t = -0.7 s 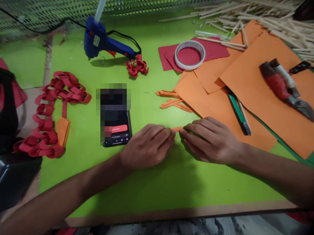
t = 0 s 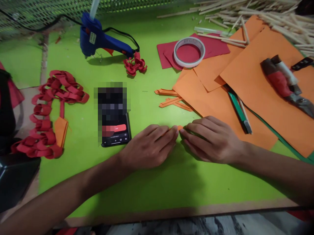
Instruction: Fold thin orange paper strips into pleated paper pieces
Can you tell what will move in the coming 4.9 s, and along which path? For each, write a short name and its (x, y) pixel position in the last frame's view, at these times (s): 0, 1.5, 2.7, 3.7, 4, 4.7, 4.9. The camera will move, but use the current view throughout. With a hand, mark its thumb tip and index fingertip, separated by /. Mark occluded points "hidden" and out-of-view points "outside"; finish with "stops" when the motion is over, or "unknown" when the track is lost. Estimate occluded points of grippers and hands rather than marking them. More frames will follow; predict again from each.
folded orange paper strip: (179, 128) (169, 131) (164, 132) (169, 130) (170, 130) (172, 130) (173, 129)
left hand: (173, 143)/(178, 132) (163, 141)/(170, 136) (185, 162)/(181, 139) (161, 137)/(166, 133) (159, 135)/(169, 131) (165, 139)/(173, 133) (165, 143)/(173, 135)

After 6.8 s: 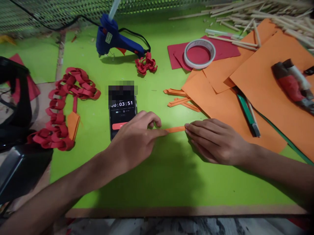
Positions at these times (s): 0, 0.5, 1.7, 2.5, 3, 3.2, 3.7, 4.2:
left hand: (156, 132)/(168, 133) (177, 160)/(181, 143) (159, 134)/(169, 129) (161, 133)/(167, 129) (158, 137)/(165, 131) (158, 136)/(166, 131) (157, 132)/(165, 127) (156, 132)/(168, 130)

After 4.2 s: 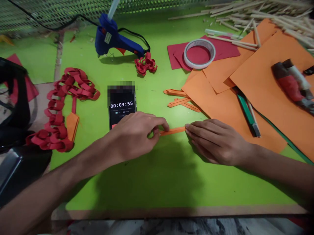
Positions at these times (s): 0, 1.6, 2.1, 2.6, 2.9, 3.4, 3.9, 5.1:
folded orange paper strip: (172, 131) (173, 130) (172, 131) (172, 132) (173, 131) (171, 131) (173, 130) (181, 124)
orange paper sheet: (225, 108) (225, 108) (225, 108) (225, 108) (225, 108) (225, 108) (225, 108) (233, 97)
right hand: (193, 142)/(187, 136) (193, 143)/(187, 135) (194, 143)/(186, 136) (194, 143)/(186, 137) (194, 143)/(186, 137) (194, 143)/(184, 135) (195, 143)/(187, 137) (240, 104)/(246, 101)

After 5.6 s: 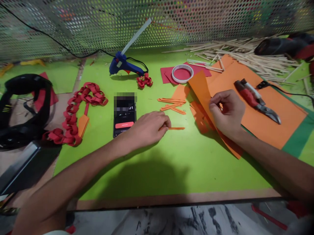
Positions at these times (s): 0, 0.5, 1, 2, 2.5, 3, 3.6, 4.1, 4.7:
folded orange paper strip: (173, 129) (174, 99) (182, 99) hidden hidden hidden hidden hidden hidden
orange paper sheet: (205, 101) (205, 101) (205, 101) (208, 101) (205, 101) (203, 110) stops
thin orange paper strip: hidden hidden hidden (195, 113) (181, 133) (175, 137) (173, 140) (172, 137) (171, 141)
left hand: (166, 127)/(169, 128) (175, 103)/(174, 95) (179, 104)/(176, 104) (184, 117)/(189, 116) (171, 135)/(171, 135) (165, 140)/(169, 137) (162, 138)/(160, 141) (161, 138)/(162, 140) (168, 145)/(169, 139)
right hand: (210, 104)/(213, 102) (211, 105)/(212, 102) (210, 105)/(211, 102) (214, 101)/(217, 100) (209, 102)/(213, 100) (182, 147)/(181, 134) (179, 152)/(183, 143) (179, 144)/(178, 140) (180, 146)/(177, 141)

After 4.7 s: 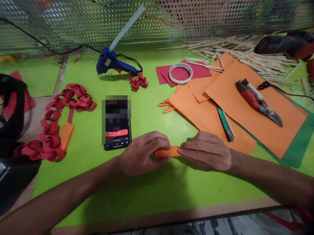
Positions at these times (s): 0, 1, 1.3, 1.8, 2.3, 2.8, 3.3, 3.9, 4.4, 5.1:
thin orange paper strip: (171, 152) (168, 147) (168, 147) (168, 146) (166, 144) (161, 143) (163, 142) (165, 143) (170, 139) (170, 139)
left hand: (168, 156)/(169, 149) (168, 151)/(171, 144) (170, 152)/(170, 140) (169, 150)/(168, 144) (168, 147)/(169, 141) (167, 146)/(166, 140) (167, 146)/(166, 139) (172, 147)/(173, 145) stops
right hand: (182, 156)/(179, 152) (180, 153)/(174, 148) (182, 150)/(175, 148) (181, 150)/(177, 147) (178, 150)/(174, 148) (175, 147)/(172, 144) (172, 146)/(172, 138) (172, 144)/(174, 141) stops

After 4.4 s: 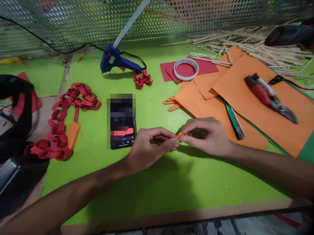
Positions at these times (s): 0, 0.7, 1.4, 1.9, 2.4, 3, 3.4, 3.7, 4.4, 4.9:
thin orange paper strip: (178, 137) (177, 138) (177, 138) (180, 135) (177, 136) (178, 135) (178, 134) (178, 133) (180, 130) (184, 125)
left hand: (179, 143)/(178, 141) (180, 145)/(178, 142) (178, 144)/(178, 143) (178, 143)/(177, 140) (182, 147)/(180, 132) (180, 142)/(178, 142) (180, 140)/(177, 142) (179, 140)/(176, 140) (177, 137)/(174, 138) (175, 134)/(173, 138)
right hand: (181, 140)/(181, 137) (180, 140)/(181, 138) (181, 139)/(182, 139) (186, 129)/(190, 130) (187, 128)/(190, 130) (186, 132)/(189, 133) (187, 130)/(190, 130) (190, 127)/(192, 128) (193, 124)/(195, 125) (197, 114)/(200, 118)

